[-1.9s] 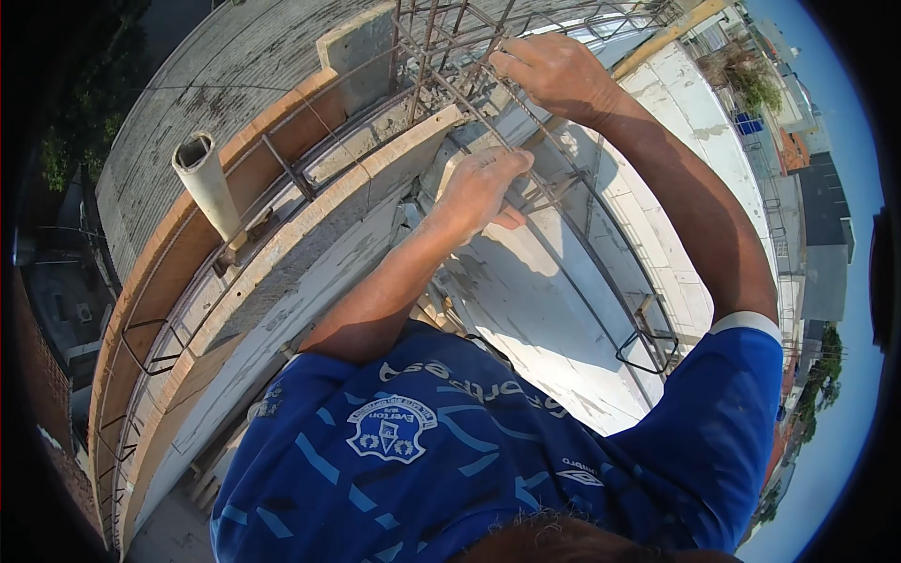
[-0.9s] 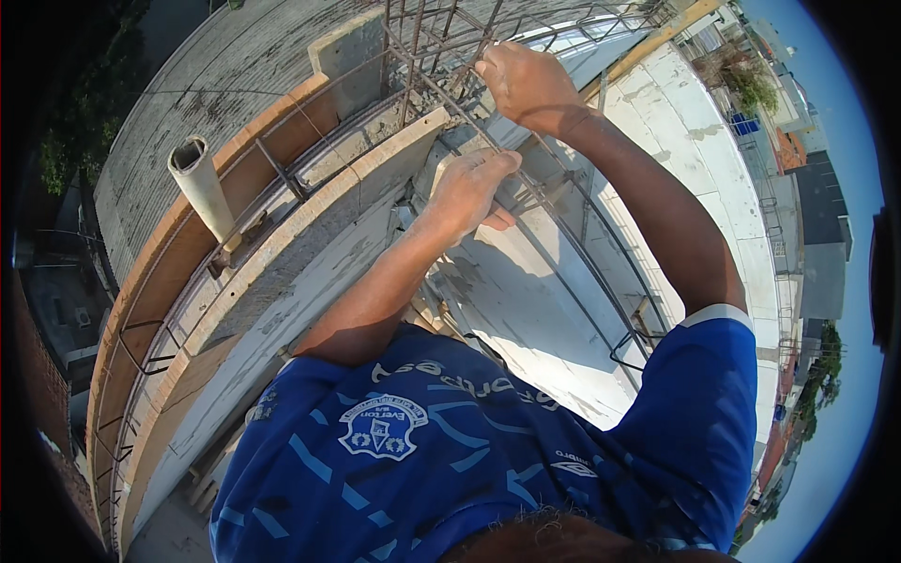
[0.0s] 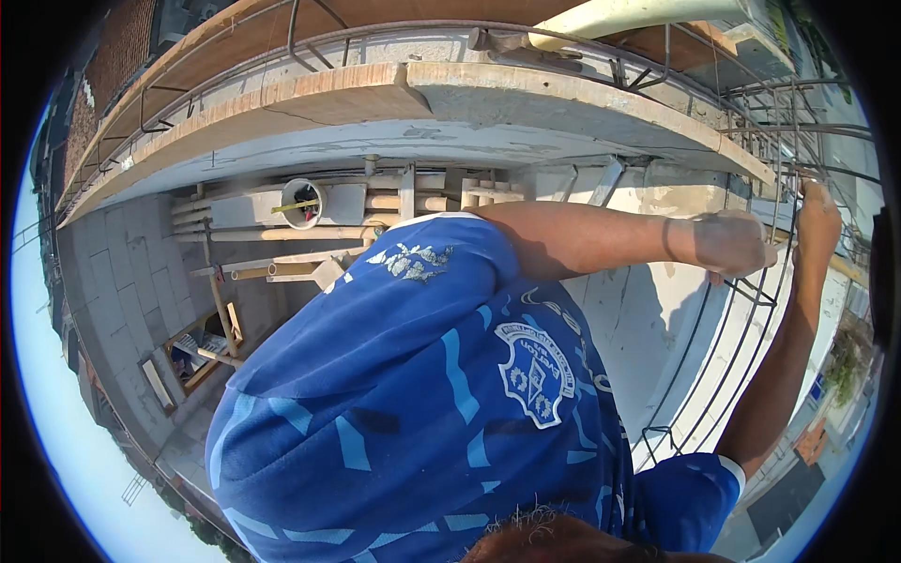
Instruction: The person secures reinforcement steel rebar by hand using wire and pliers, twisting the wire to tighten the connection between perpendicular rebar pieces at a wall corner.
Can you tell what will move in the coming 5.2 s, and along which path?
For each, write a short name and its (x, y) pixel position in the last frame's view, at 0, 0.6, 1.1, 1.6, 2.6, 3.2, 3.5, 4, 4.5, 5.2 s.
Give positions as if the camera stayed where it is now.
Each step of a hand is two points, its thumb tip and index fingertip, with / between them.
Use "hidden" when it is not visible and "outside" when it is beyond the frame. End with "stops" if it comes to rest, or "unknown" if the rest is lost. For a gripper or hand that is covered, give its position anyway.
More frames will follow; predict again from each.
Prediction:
red-handled pincer pliers: hidden hidden (584, 558) (584, 558) (584, 558) (584, 558) outside outside (694, 560) (750, 516)
left hand: (751, 266)/(748, 257) (765, 262)/(760, 271) (768, 200)/(752, 206) (769, 215)/(752, 218) (801, 240)/(776, 224) (767, 171)/(745, 184) (768, 173)/(744, 181) (757, 194)/(740, 210) (759, 222)/(741, 239) (761, 236)/(739, 250)
right hand: (810, 182)/(807, 186) (801, 249)/(799, 233) (594, 287)/(588, 239) (355, 370)/(352, 367) (316, 272)/(314, 265) (510, 498)/(506, 501) (564, 531)/(560, 532) outside (633, 527)/(617, 511) (680, 506)/(654, 497)

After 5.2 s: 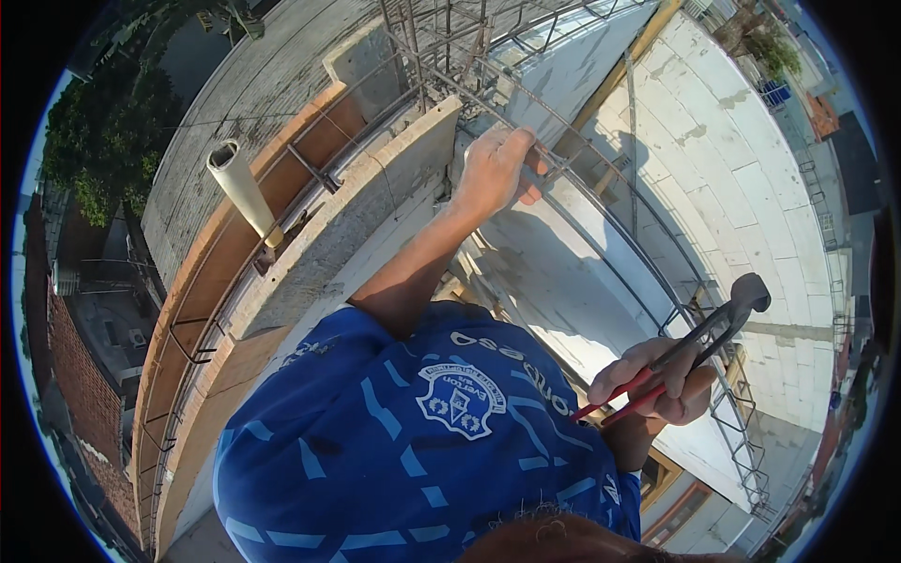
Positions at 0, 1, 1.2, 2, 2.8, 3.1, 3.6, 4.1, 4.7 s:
red-handled pincer pliers: (680, 359) (641, 67) (601, 71) (581, 73) (574, 76) (583, 81) (598, 58) (590, 56) (589, 60)
left hand: (525, 129)/(540, 154) (538, 134)/(549, 165) (535, 137)/(545, 170) (541, 143)/(555, 169) (540, 143)/(553, 169) (542, 142)/(554, 168) (540, 140)/(556, 164) (531, 134)/(550, 160) (532, 138)/(549, 155)
right hand: (702, 380)/(664, 402) (677, 105)/(656, 83) (633, 94)/(617, 81) (611, 79)/(585, 69) (597, 81)/(581, 63) (585, 85)/(598, 67) (585, 66)/(615, 63) (590, 88)/(619, 81) (597, 58)/(554, 23)

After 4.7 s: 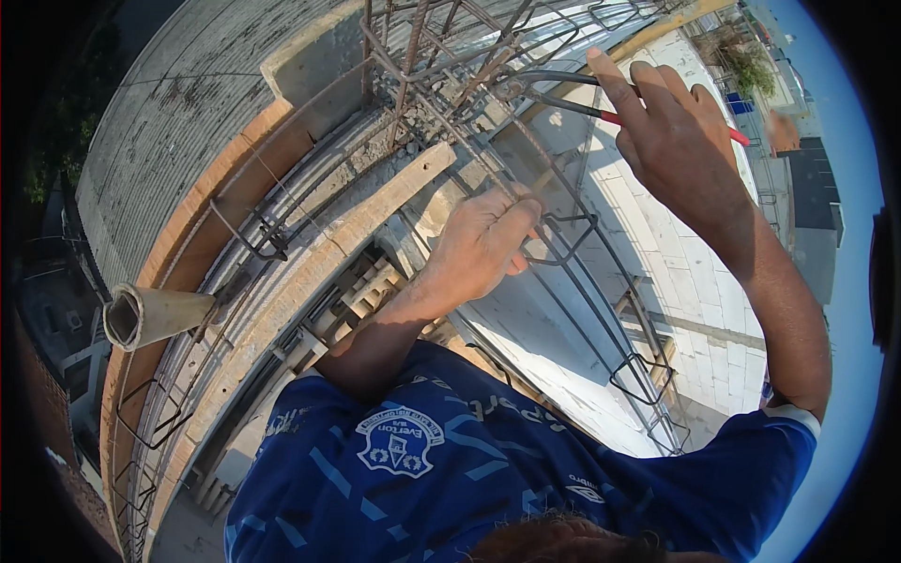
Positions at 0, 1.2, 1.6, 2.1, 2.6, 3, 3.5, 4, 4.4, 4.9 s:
red-handled pincer pliers: (605, 101) (612, 107) (613, 104) (609, 103) (612, 98) (611, 101) (611, 106) (619, 98) (613, 121) (564, 199)
right hand: (629, 118)/(600, 67) (620, 134)/(608, 66) (620, 131)/(602, 57) (617, 127)/(601, 56) (618, 116)/(608, 64) (615, 118)/(611, 67) (612, 128)/(620, 82) (583, 87)/(656, 130) (577, 103)/(638, 148) (520, 197)/(554, 236)

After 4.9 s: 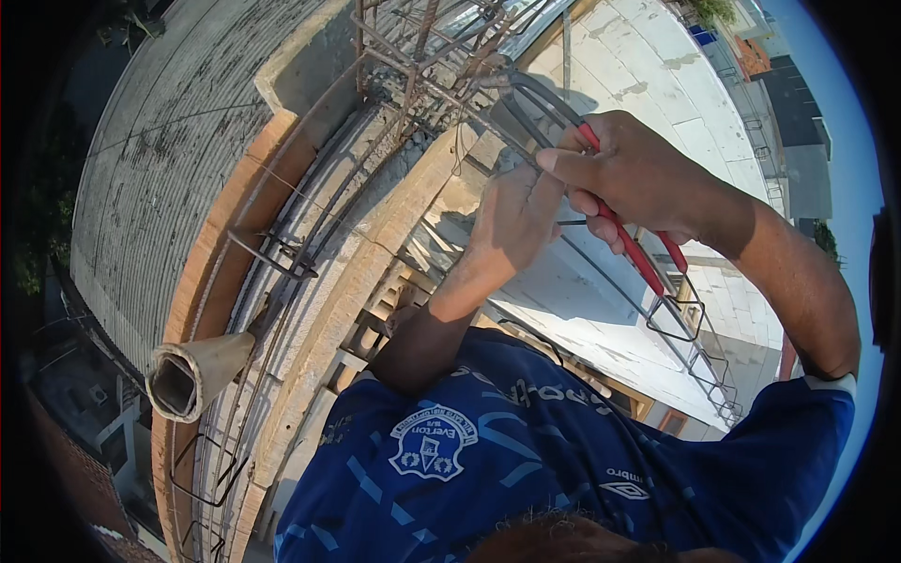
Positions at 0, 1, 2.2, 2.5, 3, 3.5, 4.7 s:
red-handled pincer pliers: (584, 162) (591, 112) (604, 81) (600, 89) (584, 74) (603, 89) (576, 154)
right hand: (543, 167)/(580, 198) (589, 136)/(614, 118) (638, 106)/(627, 85) (630, 100)/(618, 70) (619, 87)/(623, 70) (590, 111)/(630, 127) (567, 137)/(562, 146)

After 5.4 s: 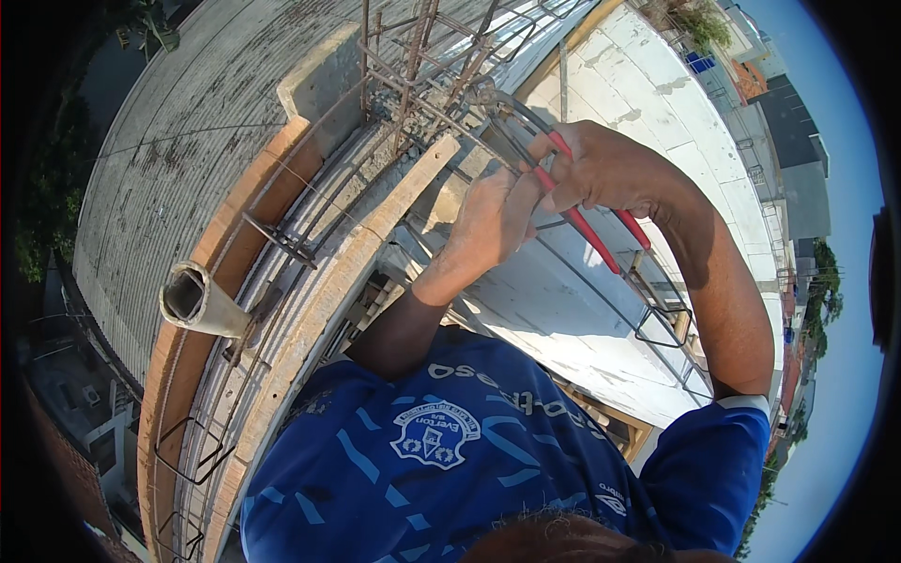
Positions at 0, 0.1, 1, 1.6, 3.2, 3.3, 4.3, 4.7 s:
red-handled pincer pliers: (552, 162) (558, 157) (603, 157) (582, 119) (595, 127) (587, 129) (572, 103) (582, 100)
left hand: (532, 183)/(538, 187) (535, 185)/(540, 187) (570, 146)/(593, 98) (558, 125)/(558, 112) (602, 113)/(593, 102) (604, 107)/(596, 97) (578, 145)/(584, 80) (585, 104)/(588, 58)
right hand: (554, 206)/(535, 176) (562, 197)/(545, 173) (580, 164)/(578, 164) (607, 133)/(609, 137) (631, 128)/(655, 121) (625, 125)/(652, 128) (617, 88)/(648, 109) (617, 88)/(639, 107)

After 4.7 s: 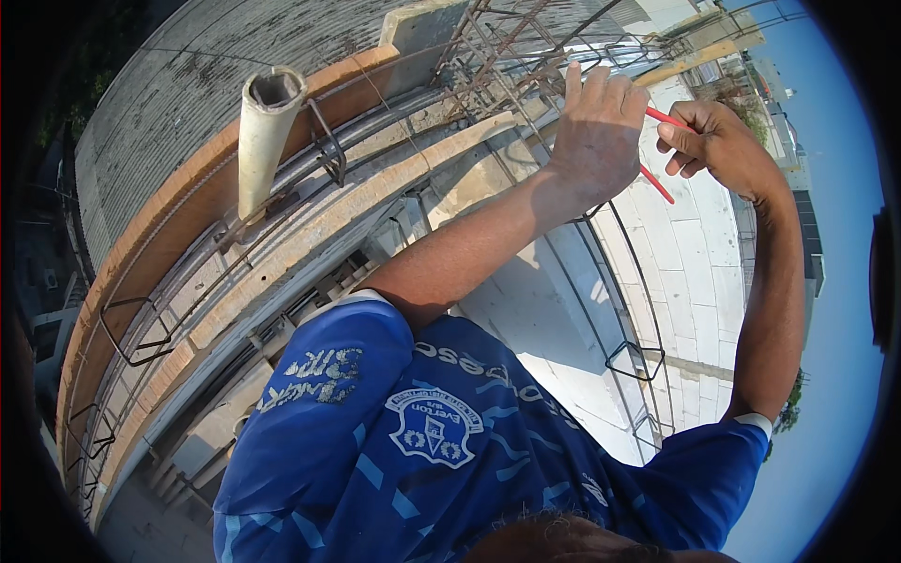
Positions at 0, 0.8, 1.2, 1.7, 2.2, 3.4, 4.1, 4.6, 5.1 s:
red-handled pincer pliers: (626, 127) (630, 122) (634, 128) (649, 128) (655, 131) (652, 118) (661, 137) (649, 151) (660, 119)
left hand: (627, 132)/(643, 95) (627, 137)/(649, 75) (630, 139)/(654, 82) (636, 138)/(655, 88) (639, 129)/(656, 107) (630, 116)/(638, 101) (634, 141)/(630, 127) (635, 151)/(639, 123) (636, 125)/(640, 105)
right hand: (659, 124)/(671, 147) (660, 104)/(681, 134) (662, 107)/(681, 137) (661, 112)/(680, 140) (682, 148)/(683, 111) (682, 130)/(673, 104) (664, 163)/(669, 148) (646, 166)/(654, 168) (673, 136)/(672, 117)

